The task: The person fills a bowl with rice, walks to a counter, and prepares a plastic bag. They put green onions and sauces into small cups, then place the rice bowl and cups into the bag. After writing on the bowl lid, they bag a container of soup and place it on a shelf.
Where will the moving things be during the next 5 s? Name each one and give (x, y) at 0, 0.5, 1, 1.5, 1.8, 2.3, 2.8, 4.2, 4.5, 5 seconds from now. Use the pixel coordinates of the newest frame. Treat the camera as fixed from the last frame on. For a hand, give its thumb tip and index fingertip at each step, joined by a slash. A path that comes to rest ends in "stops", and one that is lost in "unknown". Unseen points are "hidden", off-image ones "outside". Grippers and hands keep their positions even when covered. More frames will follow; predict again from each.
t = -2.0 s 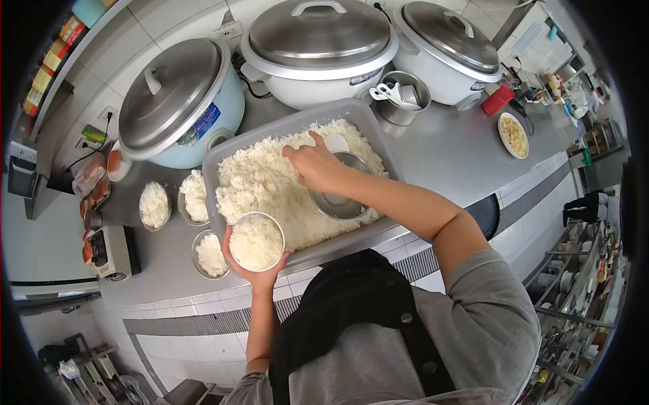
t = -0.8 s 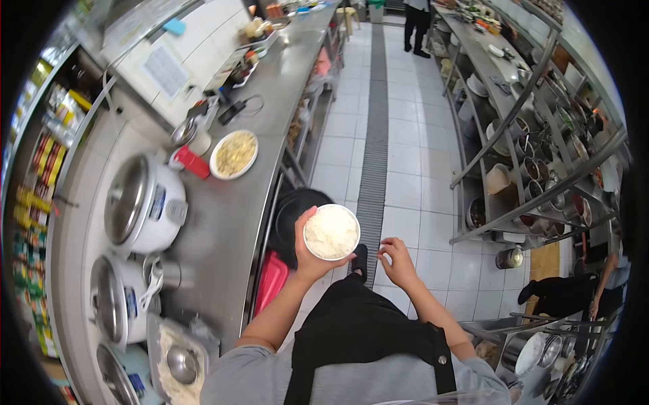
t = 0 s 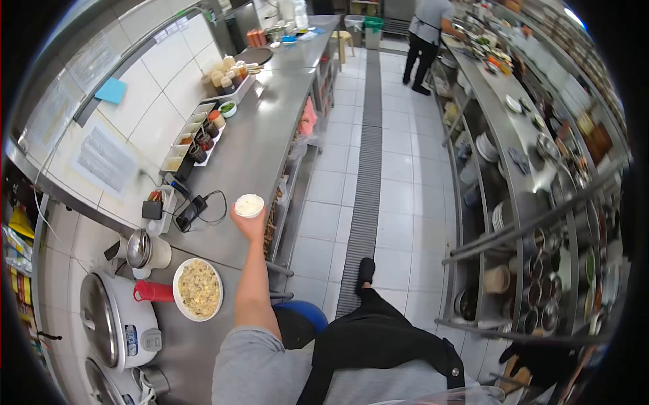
white paper bowl of plain rice: (248, 207) (243, 170) (228, 148) stops
blue cloth: (308, 35) (308, 35) (308, 35) (308, 35) (308, 35) (308, 35) (319, 33) (321, 34) (318, 26) (317, 26)
left hand: (264, 207)/(232, 203) (258, 172)/(231, 175) (241, 144)/(219, 155) (324, 59)/(316, 57) (348, 34)/(346, 32) (331, 35)/(329, 35) (322, 30)/(319, 31) (324, 25)/(324, 26) (321, 29)/(321, 30) (313, 26)/(310, 27)
right hand: (469, 322)/(472, 322) (440, 212)/(442, 213) (397, 136)/(398, 138) (411, 150)/(413, 151) (413, 107)/(416, 106) (411, 97)/(415, 100) (361, 45)/(363, 45) (318, 27)/(318, 28) (318, 20)/(316, 19) (311, 33)/(305, 32)

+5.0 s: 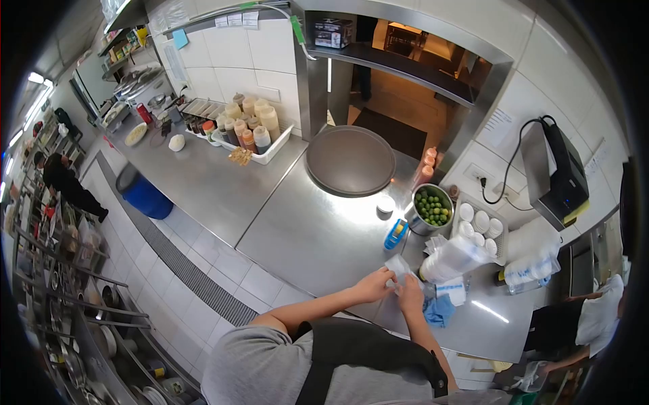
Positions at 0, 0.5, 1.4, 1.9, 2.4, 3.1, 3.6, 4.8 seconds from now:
clear plastic bag: (400, 271) (388, 275) (382, 264) (395, 251) (412, 250) (369, 265) (351, 265) (319, 302)
left hand: (393, 290)/(394, 282) (374, 273)/(380, 245) (372, 232)/(369, 232) (366, 241)/(362, 233) (361, 224)/(362, 225) (368, 253)/(355, 244) (368, 249)/(365, 246) (315, 273)/(313, 276)
right hand: (401, 288)/(407, 274) (401, 267)/(402, 262) (395, 253)/(400, 243) (417, 245)/(415, 248) (460, 245)/(457, 241) (380, 255)/(391, 255) (516, 243)/(515, 244) (523, 247)/(521, 246)

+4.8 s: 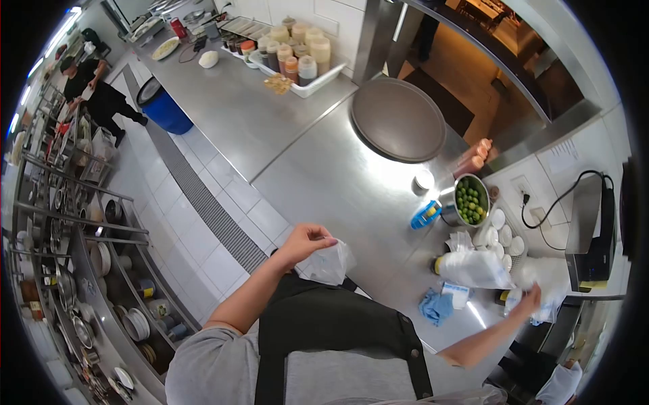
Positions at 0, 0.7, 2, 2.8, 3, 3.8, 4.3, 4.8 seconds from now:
clear plastic bag: (327, 263) (243, 234) (234, 141) stops
small white sauce cup: hidden (249, 127) (216, 70) (228, 58) stops
small metal spoon: hidden hidden (248, 24) (258, 36) (259, 32) (230, 60) (266, 34) (272, 38)
left hand: (335, 241)/(332, 243) (169, 215)/(173, 215) (199, 86)/(203, 73) (225, 67)/(233, 53) (223, 65)/(230, 51) (224, 67)/(228, 48) (225, 70)/(232, 53) (225, 69)/(232, 54)
right hand: (536, 284)/(534, 281) (252, 132)/(257, 128) (229, 44)/(236, 42) (259, 38)/(259, 39) (258, 35)/(259, 35) (227, 62)/(229, 61) (254, 35)/(256, 37) (296, 16)/(306, 7)

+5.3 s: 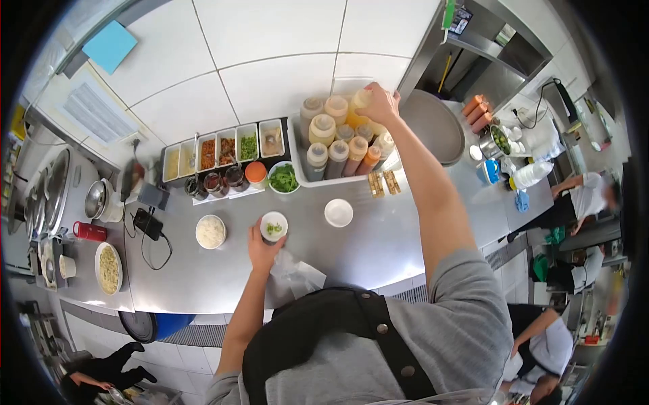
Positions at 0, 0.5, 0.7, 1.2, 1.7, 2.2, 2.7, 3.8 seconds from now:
small white sauce cup: (274, 226) (290, 239) (290, 239) (293, 235) (336, 221) (366, 229) (367, 230) (376, 226)
squeeze bottle of yellow-orange sauce: (360, 107) (449, 115) (477, 142) (440, 206) (422, 205) (411, 230) (414, 226) (416, 239)
left hand: (284, 237)/(261, 218) (302, 247)/(274, 237) (303, 248)/(271, 238) (308, 242)/(276, 227) (348, 234)/(319, 203) (372, 245)/(354, 203) (375, 245)/(355, 206) (384, 241)/(364, 204)
right hand: (357, 111)/(369, 88) (439, 111)/(475, 77) (491, 129)/(515, 111) (447, 196)/(462, 177) (410, 216)/(421, 188) (414, 241)/(404, 217) (419, 236)/(409, 216) (415, 249)/(408, 226)

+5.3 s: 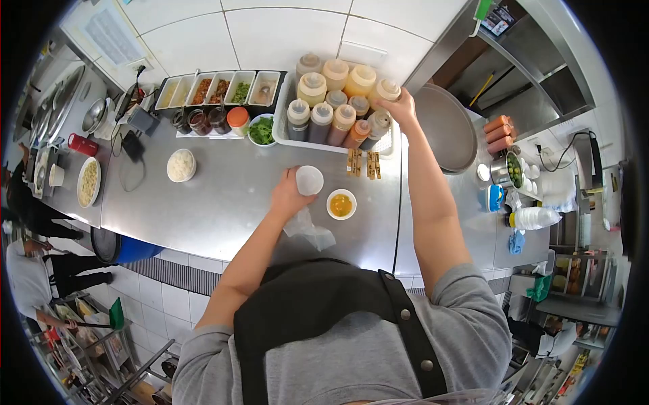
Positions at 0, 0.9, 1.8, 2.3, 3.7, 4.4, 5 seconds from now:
small white sauce cup: (341, 205) (341, 205) (341, 205) (341, 205) (341, 205) (359, 197) (392, 186)
small white sauce cup: (309, 180) (304, 197) (309, 209) (318, 202) (308, 188) (337, 186) (366, 180)
squeeze bottle of brown sauce: (384, 94) (380, 182) (394, 180) (400, 178) (383, 96) stops
left hand: (314, 197)/(298, 166) (313, 209)/(301, 168) (321, 222)/(308, 182) (327, 220)/(316, 180) (311, 208)/(298, 176) (334, 205)/(324, 175) (359, 200)/(347, 171)
right hand: (374, 99)/(389, 90) (383, 189)/(364, 169) (389, 187)/(384, 185) (395, 189)/(387, 183) (405, 122)/(412, 114) (357, 206)/(374, 175) (385, 194)/(408, 167)

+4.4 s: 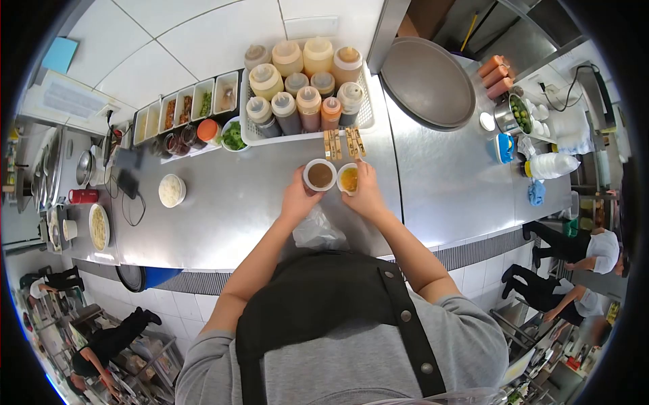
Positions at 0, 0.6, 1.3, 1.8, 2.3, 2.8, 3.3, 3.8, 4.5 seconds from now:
clear plastic bag: (318, 231) (318, 231) (270, 239) (150, 296) (211, 332) (215, 354) (156, 315) (167, 282) (306, 259)
small white sauce cup: (349, 179) (383, 159) stops
small white sauce cup: (319, 175) (354, 159) stops
white paper tub of fried rice: (69, 230) (69, 230) (69, 230) (69, 230) (69, 230) (69, 230) (77, 246) (135, 275) (415, 267)
left hand: (323, 194)/(306, 166) (350, 182)/(331, 154) (220, 257)/(218, 248) (127, 322)/(128, 322) (198, 349)/(200, 351) (197, 358)/(199, 359) (144, 336)/(143, 336) (168, 304)/(164, 300) (289, 277)/(289, 274)
right hand: (347, 190)/(358, 153) (377, 170)/(394, 136) (238, 187)/(238, 165) (110, 281)/(99, 277) (74, 252)/(78, 250) (68, 231)/(73, 225) (80, 246)/(81, 243) (143, 282)/(144, 275) (418, 290)/(419, 283)

